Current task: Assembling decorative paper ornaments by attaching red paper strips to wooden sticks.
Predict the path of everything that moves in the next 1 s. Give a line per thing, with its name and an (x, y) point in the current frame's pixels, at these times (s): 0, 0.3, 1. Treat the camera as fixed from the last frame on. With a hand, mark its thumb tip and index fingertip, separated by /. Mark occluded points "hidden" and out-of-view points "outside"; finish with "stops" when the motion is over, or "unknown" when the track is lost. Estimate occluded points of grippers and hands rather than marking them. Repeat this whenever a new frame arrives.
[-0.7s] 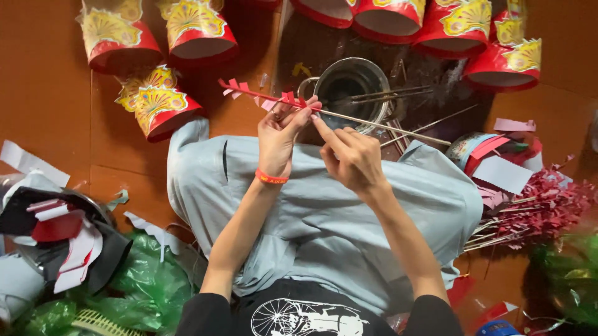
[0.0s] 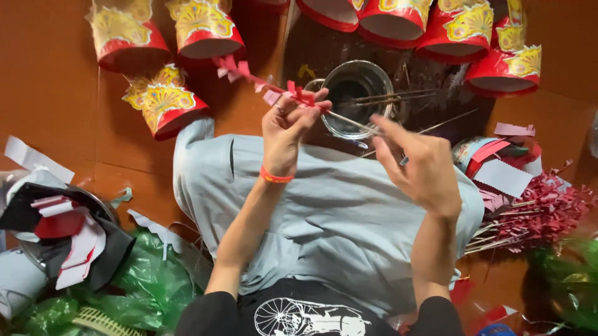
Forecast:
wooden stick with red paper fringe: (308, 103) (304, 91) (295, 95)
left hand: (315, 111)/(313, 94) (321, 114)/(313, 89) (317, 128)/(286, 89)
right hand: (378, 140)/(375, 117) (368, 148)/(362, 134) (351, 159)/(356, 144)

